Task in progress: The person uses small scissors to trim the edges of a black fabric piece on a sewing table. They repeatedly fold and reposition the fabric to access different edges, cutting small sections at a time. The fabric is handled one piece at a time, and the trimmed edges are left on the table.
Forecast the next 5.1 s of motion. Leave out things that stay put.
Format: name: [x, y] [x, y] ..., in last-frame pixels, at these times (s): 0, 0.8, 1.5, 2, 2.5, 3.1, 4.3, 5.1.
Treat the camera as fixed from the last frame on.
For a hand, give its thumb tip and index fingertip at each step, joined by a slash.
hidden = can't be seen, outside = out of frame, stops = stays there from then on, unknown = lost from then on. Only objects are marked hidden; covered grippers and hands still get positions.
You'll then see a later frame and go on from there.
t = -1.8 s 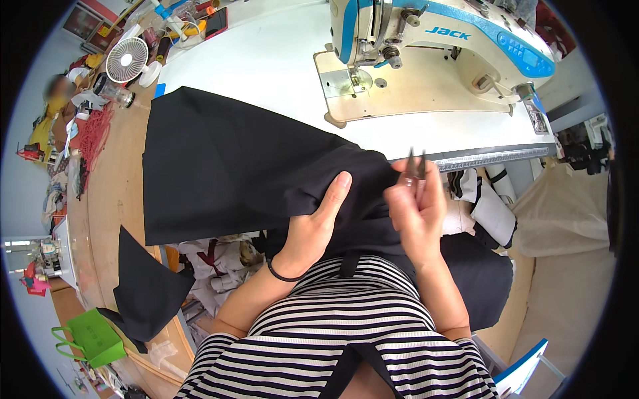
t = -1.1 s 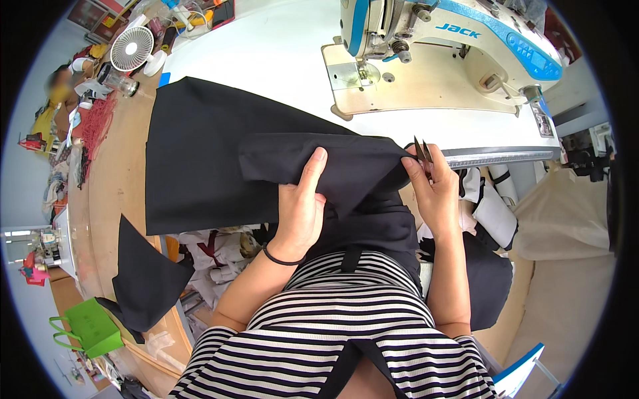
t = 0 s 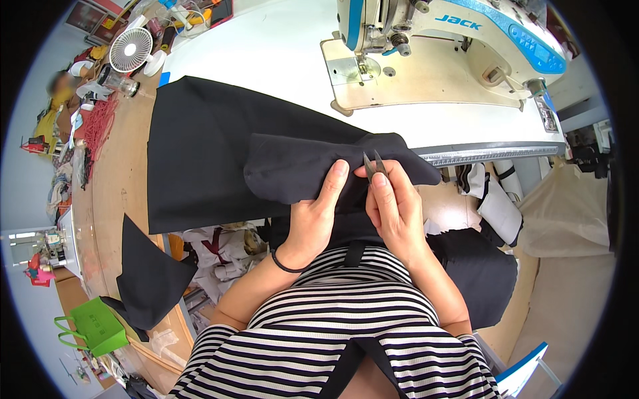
small thread snips: [376, 172] [397, 172] [380, 176] [430, 165] [390, 175] [391, 174] [419, 166] [454, 146]
left hand: [336, 165]/[345, 163] [343, 166]/[357, 161] [350, 173]/[358, 164] [349, 172]/[356, 162] [343, 173]/[353, 158] [342, 175]/[353, 160] [356, 178]/[359, 171] [370, 179]/[367, 166]
right hand: [376, 175]/[361, 173] [400, 170]/[378, 172] [381, 180]/[370, 176] [424, 169]/[401, 165] [392, 180]/[376, 178] [398, 176]/[377, 179] [383, 169]/[401, 164] [426, 149]/[437, 154]

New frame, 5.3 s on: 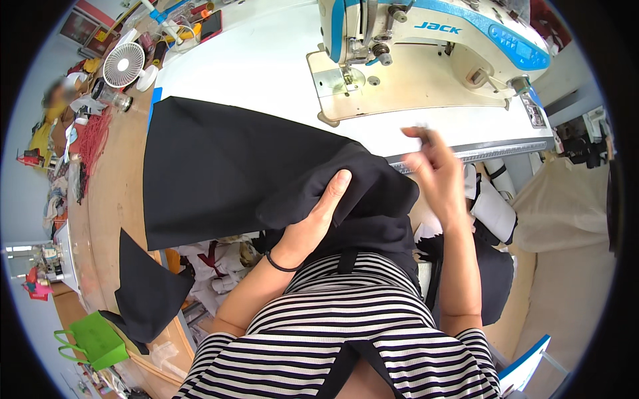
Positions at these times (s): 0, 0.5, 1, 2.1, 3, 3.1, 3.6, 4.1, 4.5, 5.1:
small thread snips: [424, 140] [420, 158] [366, 183] [365, 186] [369, 189] [369, 191] [402, 176] [415, 167] [380, 187] [382, 186]
left hand: [344, 176]/[350, 169] [323, 164]/[334, 162] [330, 170]/[337, 162] [332, 175]/[339, 167] [338, 179]/[344, 170] [338, 179]/[344, 170] [332, 168]/[338, 160] [345, 168]/[347, 159] stops
right hand: [402, 155]/[412, 148] [406, 155]/[409, 146] [369, 187]/[358, 182] [367, 191]/[355, 183] [381, 182]/[354, 187] [385, 178]/[352, 187] [389, 180]/[389, 167] [407, 172]/[395, 166] [383, 190]/[365, 188] [384, 191]/[366, 186]

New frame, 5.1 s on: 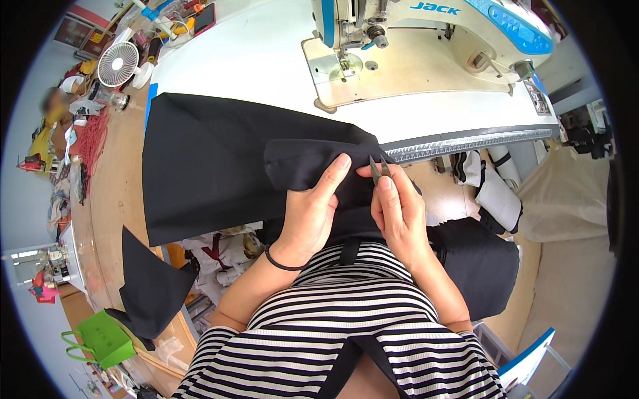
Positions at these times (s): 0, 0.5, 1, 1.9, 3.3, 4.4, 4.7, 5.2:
large black fabric piece: [262, 167] [262, 164] [261, 166] [261, 166] [261, 165] [287, 163] stops
small thread snips: [380, 174] [380, 172] [379, 170] [375, 175] [470, 140] [388, 156] [376, 158] [376, 157]
left hand: [342, 159]/[341, 150] [342, 157]/[344, 150] [344, 161]/[345, 150] [345, 164]/[349, 158] [352, 165]/[354, 161] [348, 142]/[362, 149] [350, 150]/[366, 145] [354, 153]/[370, 151]
right hand: [383, 178]/[365, 173] [382, 176]/[365, 172] [381, 173]/[364, 173] [376, 181]/[360, 177] [427, 141]/[439, 142] [396, 158]/[382, 156] [379, 162]/[366, 157] [379, 162]/[368, 160]

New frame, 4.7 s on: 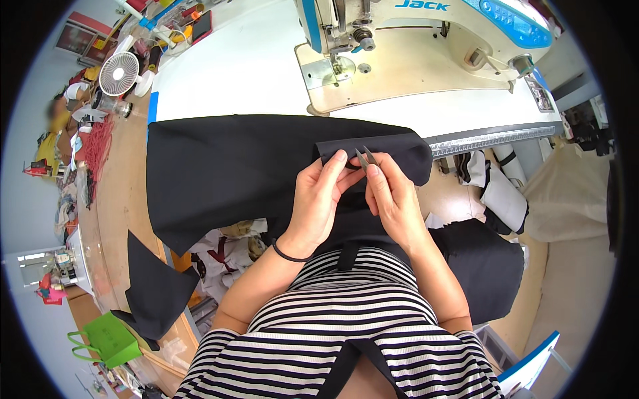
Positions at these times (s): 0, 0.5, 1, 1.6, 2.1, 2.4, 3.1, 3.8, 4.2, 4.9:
small thread snips: [367, 163] [367, 162] [370, 166] [374, 163] [393, 150] [406, 146] [374, 164] [375, 163] [434, 148] [372, 168]
left hand: [340, 155]/[356, 149] [344, 159]/[361, 156] [345, 159]/[361, 158] [343, 158]/[360, 153] [341, 159]/[359, 155] [339, 158]/[350, 174] [353, 161]/[369, 165] [347, 156]/[363, 157] [342, 155]/[359, 160] [346, 162]/[361, 160]
right hand: [371, 167]/[358, 162] [370, 166]/[360, 165] [382, 158]/[361, 171] [376, 168]/[365, 163] [395, 158]/[381, 153] [391, 152]/[391, 150] [378, 170]/[369, 165] [380, 166]/[367, 166] [440, 150]/[411, 145] [371, 175]/[364, 165]

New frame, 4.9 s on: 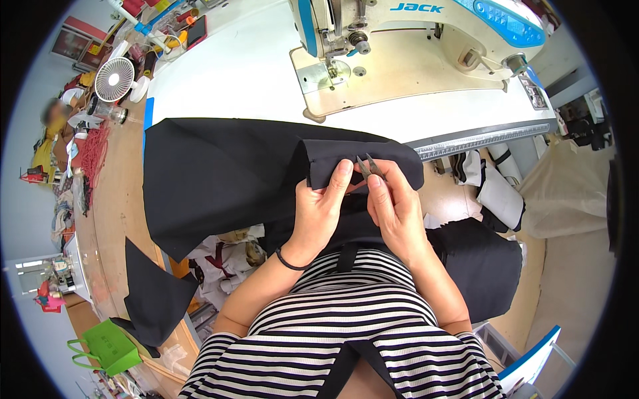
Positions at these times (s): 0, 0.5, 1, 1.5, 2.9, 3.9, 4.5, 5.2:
small thread snips: [369, 171] [370, 171] [392, 158] [411, 155] [417, 162] [406, 149] [415, 149] [386, 161]
left hand: [344, 165]/[358, 163] [345, 164]/[360, 162] [347, 166]/[360, 166] [343, 160]/[338, 196] [348, 159]/[357, 148] [349, 164]/[357, 174] [335, 153]/[345, 159] [339, 152]/[351, 154]
right hand: [369, 178]/[362, 168] [371, 178]/[363, 169] [362, 165]/[374, 151] [393, 158]/[397, 157] [391, 170]/[397, 153] [394, 156]/[399, 149] [406, 149]/[408, 139] [378, 170]/[376, 153]

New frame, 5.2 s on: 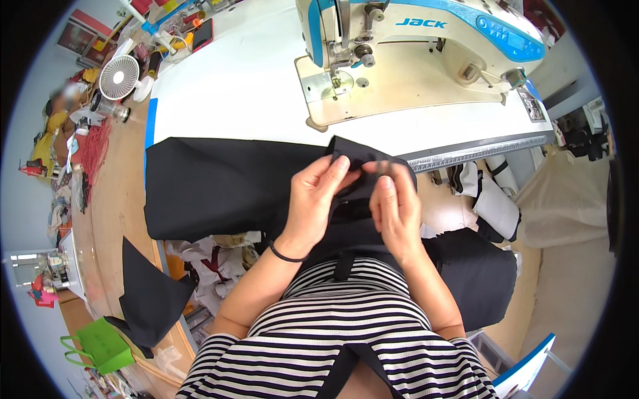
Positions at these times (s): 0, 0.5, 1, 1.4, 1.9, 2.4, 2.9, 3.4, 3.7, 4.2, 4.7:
large black fabric piece: [275, 192] [254, 178] [229, 142] [257, 165] [289, 163] [303, 161] [321, 168] [293, 145] [278, 154] stops
small thread snips: [385, 172] [328, 162] [268, 10] [316, 161] [388, 111] [416, 129] [420, 137] [419, 137] [414, 147] [417, 158] [424, 164]
left hand: [340, 161]/[352, 163] [250, 141]/[249, 141] [163, 90]/[175, 107] [252, 166]/[265, 173] [236, 164]/[230, 152] [309, 184]/[322, 190] [276, 187]/[249, 151] [237, 79]/[241, 61] [324, 192]/[339, 214] [339, 177]/[341, 169] [342, 180]/[348, 165]
right hand: [377, 179]/[375, 164] [315, 182]/[331, 158] [258, 35]/[270, 22] [298, 163]/[306, 127] [378, 111]/[374, 108] [400, 133]/[392, 134] [403, 137]/[395, 134] [401, 140]/[397, 146] [397, 147]/[390, 145] [400, 153]/[393, 147] [422, 173]/[419, 154]

